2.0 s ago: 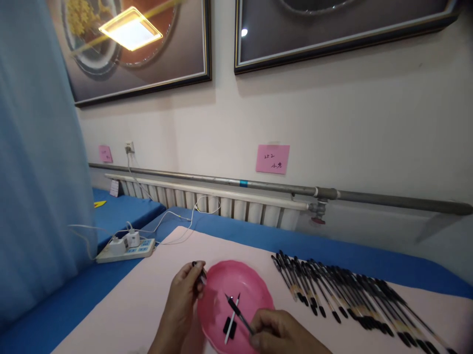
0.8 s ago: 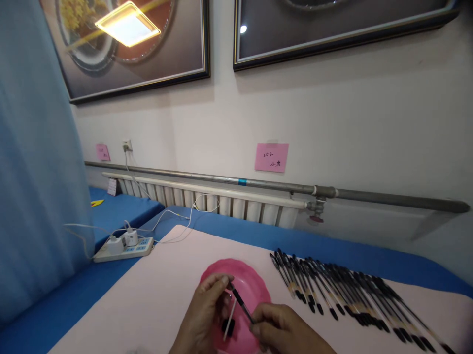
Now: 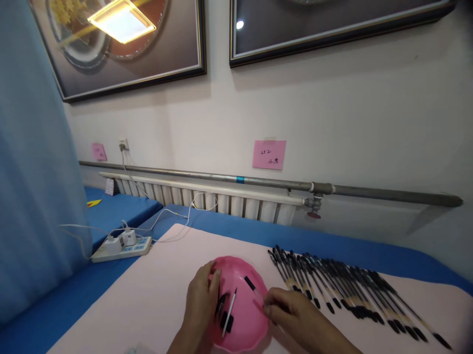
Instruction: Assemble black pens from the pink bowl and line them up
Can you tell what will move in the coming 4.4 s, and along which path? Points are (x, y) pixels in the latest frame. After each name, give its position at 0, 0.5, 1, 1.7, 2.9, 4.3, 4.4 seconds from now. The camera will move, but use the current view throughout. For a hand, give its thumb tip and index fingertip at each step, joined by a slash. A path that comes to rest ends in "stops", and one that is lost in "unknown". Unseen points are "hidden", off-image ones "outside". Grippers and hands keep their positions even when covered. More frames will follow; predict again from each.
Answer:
black pen with clear barrel: (256, 293) (244, 298) (249, 295) (257, 297) (238, 304) (238, 304) hidden
black pen with clear barrel: hidden hidden hidden hidden (268, 262) (244, 293) (243, 295)
left hand: (217, 268)/(218, 261) (236, 278)/(243, 278) (211, 261)/(212, 271) (225, 290)/(227, 296) (237, 285)/(235, 284) (213, 270)/(214, 265) (220, 269)/(226, 272)
right hand: (269, 306)/(269, 317) (254, 315)/(255, 329) (260, 313)/(259, 321) (256, 300)/(252, 287) (285, 278)/(281, 289) (255, 309)/(258, 323) (251, 313)/(256, 330)

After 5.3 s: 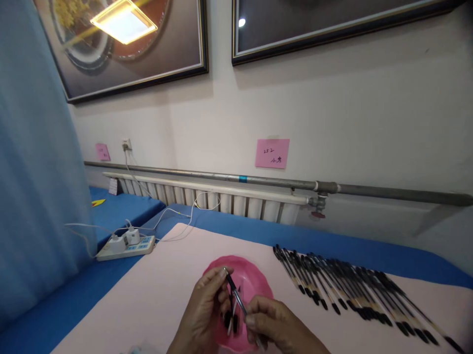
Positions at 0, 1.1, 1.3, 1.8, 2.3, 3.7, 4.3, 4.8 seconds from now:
black pen with clear barrel: (239, 299) (241, 297) (243, 295) (241, 305) (249, 293) (246, 300) (260, 296) (244, 305)
left hand: (229, 269)/(231, 271) (229, 268)/(232, 271) (228, 267)/(229, 271) (224, 266)/(222, 271) (236, 275)/(236, 275) (234, 274)/(237, 280) (211, 264)/(212, 269) (222, 273)/(222, 270)
right hand: (246, 322)/(250, 324) (245, 308)/(249, 314) (248, 307)/(254, 309) (248, 319)/(252, 319) (255, 302)/(256, 311) (253, 309)/(253, 322) (262, 296)/(258, 299) (297, 282)/(287, 280)

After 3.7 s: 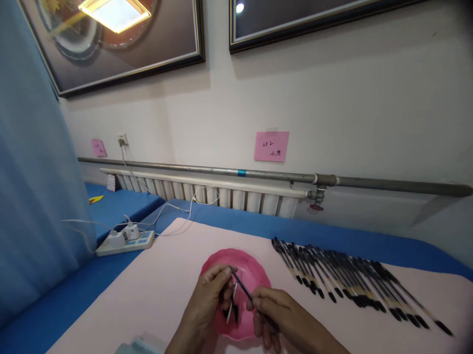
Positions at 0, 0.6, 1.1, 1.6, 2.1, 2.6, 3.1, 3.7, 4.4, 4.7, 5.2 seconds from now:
black pen with clear barrel: (245, 291) (258, 287) (244, 296) (244, 296) hidden hidden hidden hidden hidden hidden hidden
black pen with clear barrel: hidden hidden hidden (285, 267) (242, 285) (248, 302) (247, 293) (246, 301) (243, 291) (242, 290) (253, 286)
left hand: (233, 267)/(236, 272) (211, 257)/(211, 262) (221, 266)/(221, 263) (224, 270)/(226, 266) (226, 259)/(232, 270) (218, 255)/(221, 270) (228, 268)/(233, 270) (231, 265)/(237, 268) (229, 264)/(234, 264) (229, 264)/(234, 265) (220, 259)/(216, 273)
right hand: (252, 300)/(252, 312) (261, 287)/(257, 290) (295, 273)/(286, 271) (302, 279)/(293, 282) (267, 304)/(263, 307) (257, 309)/(259, 314) (256, 302)/(256, 311) (248, 291)/(241, 310) (245, 287)/(240, 296) (245, 293)/(242, 295) (258, 295)/(261, 301)

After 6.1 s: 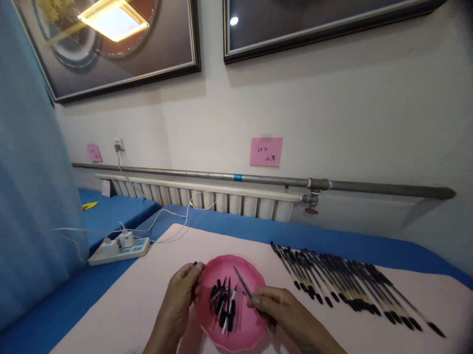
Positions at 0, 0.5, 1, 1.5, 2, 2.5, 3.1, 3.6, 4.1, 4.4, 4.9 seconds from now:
black pen with clear barrel: (248, 292) (241, 306) (255, 294) (244, 303) hidden hidden hidden hidden hidden hidden hidden
black pen with clear barrel: hidden hidden hidden (285, 262) (264, 262) (231, 305) (239, 306) (236, 304) (238, 301) (235, 301) (241, 306)
left hand: (206, 261)/(206, 275) (229, 273)/(234, 279) (197, 259)/(199, 267) (213, 270)/(215, 267) (223, 269)/(224, 271) (216, 262)/(213, 276) (225, 271)/(233, 275) (221, 269)/(227, 271) (222, 268)/(228, 271) (219, 266)/(225, 269) (216, 263)/(219, 267)
right hand: (250, 298)/(258, 316) (247, 314)/(254, 329) (259, 299)/(257, 305) (292, 277)/(283, 277) (281, 281)/(272, 276) (245, 332)/(247, 336) (246, 318)/(250, 330) (241, 302)/(237, 322) (238, 310)/(244, 316) (239, 300)/(241, 314) (245, 316)/(249, 314)

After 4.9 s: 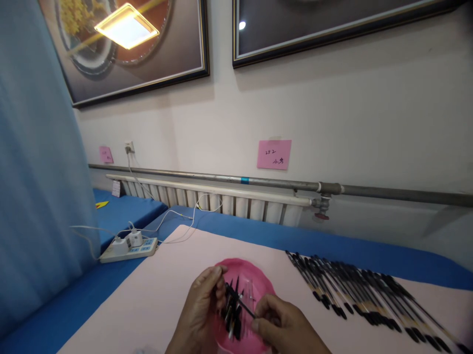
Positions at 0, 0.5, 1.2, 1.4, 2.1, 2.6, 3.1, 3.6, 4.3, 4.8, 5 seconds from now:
black pen with clear barrel: (250, 312) (256, 299) (259, 303) (257, 312) (266, 306) (268, 289) (270, 291) (270, 287) (275, 282) (262, 313) hidden
left hand: (225, 266)/(227, 271) (239, 279)/(239, 275) (236, 280)/(235, 283) (237, 273)/(241, 282) (215, 262)/(218, 279) (268, 312)/(260, 324) (272, 317)/(262, 326) (267, 314)/(259, 322) (262, 306)/(264, 332) (246, 306)/(249, 310) (246, 308)/(249, 316)
right hand: (255, 323)/(259, 321) (261, 302)/(260, 314) (265, 307)/(271, 320) (261, 316)/(263, 328) (264, 299)/(264, 306) (266, 291)/(269, 300) (268, 287)/(270, 297) (267, 292)/(269, 300) (271, 284)/(272, 294) (267, 294)/(271, 307) (303, 287)/(295, 290)

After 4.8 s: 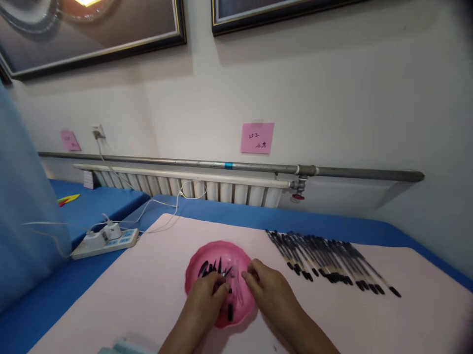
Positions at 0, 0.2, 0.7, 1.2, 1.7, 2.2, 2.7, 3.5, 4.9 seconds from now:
black pen with clear barrel: hidden (278, 248) (277, 251) (229, 282) (225, 289) (241, 284) (230, 291) (230, 287) (252, 262)
left hand: (227, 282)/(230, 285) (227, 284)/(230, 290) (228, 285)/(231, 290) (214, 254)/(220, 258) (211, 254)/(217, 257) (204, 258)/(201, 260) (216, 260)/(222, 261) (210, 256)/(217, 254) (179, 244)/(178, 255)
right hand: (246, 269)/(250, 280) (278, 259)/(272, 262) (286, 261)/(283, 264) (248, 302)/(244, 301) (231, 305)/(233, 305) (242, 290)/(248, 305) (230, 302)/(241, 307) (227, 293)/(235, 298) (256, 267)/(258, 277)

